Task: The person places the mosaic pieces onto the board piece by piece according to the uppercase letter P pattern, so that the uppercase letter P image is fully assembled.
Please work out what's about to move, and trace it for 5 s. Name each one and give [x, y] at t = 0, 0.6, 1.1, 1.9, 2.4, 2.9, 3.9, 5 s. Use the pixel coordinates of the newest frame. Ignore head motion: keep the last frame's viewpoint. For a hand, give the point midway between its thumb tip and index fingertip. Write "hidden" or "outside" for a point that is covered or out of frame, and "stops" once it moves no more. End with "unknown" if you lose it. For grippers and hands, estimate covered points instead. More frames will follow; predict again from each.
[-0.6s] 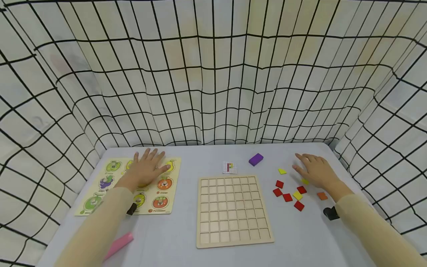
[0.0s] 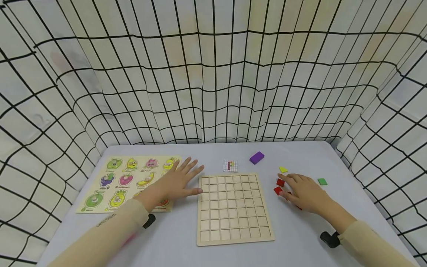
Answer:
red square mosaic tile: [288, 196] [288, 196] [288, 196] [281, 197] [267, 197] [253, 195] [234, 188] [223, 186]
left hand: [195, 177] [200, 211] [195, 227] [194, 221] stops
right hand: [271, 183] [276, 194] [277, 197] [273, 198] [258, 198] [244, 195] [225, 188] [215, 186]

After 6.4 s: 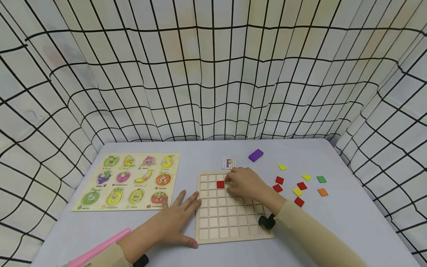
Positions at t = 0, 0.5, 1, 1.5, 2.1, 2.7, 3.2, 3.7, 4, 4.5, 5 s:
red square mosaic tile: [278, 188] [278, 188] hidden hidden [277, 187] [277, 188] [276, 189] [272, 186] [269, 185] [265, 185] [259, 184]
right hand: [218, 185] [228, 188] [241, 190] [253, 189] [263, 189] [268, 190] [267, 189] [262, 186] [260, 186] [255, 186] [249, 186]

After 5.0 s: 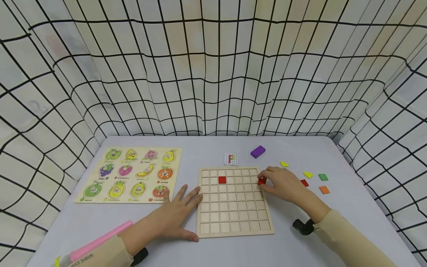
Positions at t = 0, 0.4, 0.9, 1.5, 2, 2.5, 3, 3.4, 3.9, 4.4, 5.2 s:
red square mosaic tile: [262, 181] [256, 183] [250, 182] [242, 182] [236, 184] [232, 185] [228, 186] [226, 187] stops
right hand: [251, 183] [245, 183] [240, 183] [231, 183] [226, 185] [222, 185] [218, 186] [216, 186] [212, 186] [213, 187] [222, 185]

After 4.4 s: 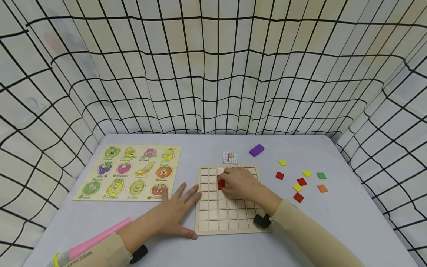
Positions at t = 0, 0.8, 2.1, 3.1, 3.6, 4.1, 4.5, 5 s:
right hand: [212, 185] [221, 183] [236, 183] [247, 182] [255, 181] [265, 178] [270, 177] [272, 178]

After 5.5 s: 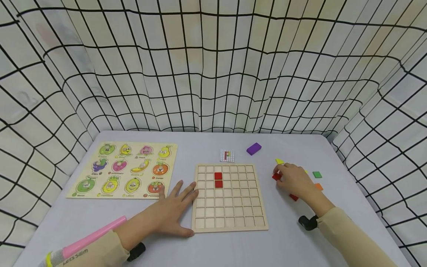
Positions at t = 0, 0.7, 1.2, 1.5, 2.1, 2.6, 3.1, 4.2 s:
red square mosaic tile: [276, 177] [271, 178] [264, 178] [259, 179] [251, 181] [239, 182] [232, 185] [222, 191]
right hand: [268, 177] [263, 177] [256, 178] [250, 180] [243, 182] [231, 183] [224, 186] [215, 189]

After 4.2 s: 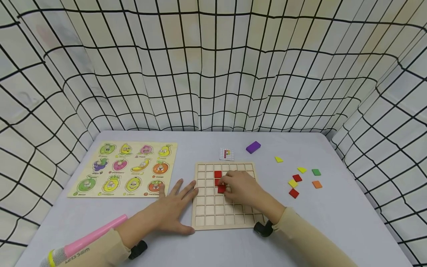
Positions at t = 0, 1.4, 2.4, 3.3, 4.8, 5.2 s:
right hand: [215, 187] [218, 188] [235, 191] [255, 191] [284, 194] [289, 197]

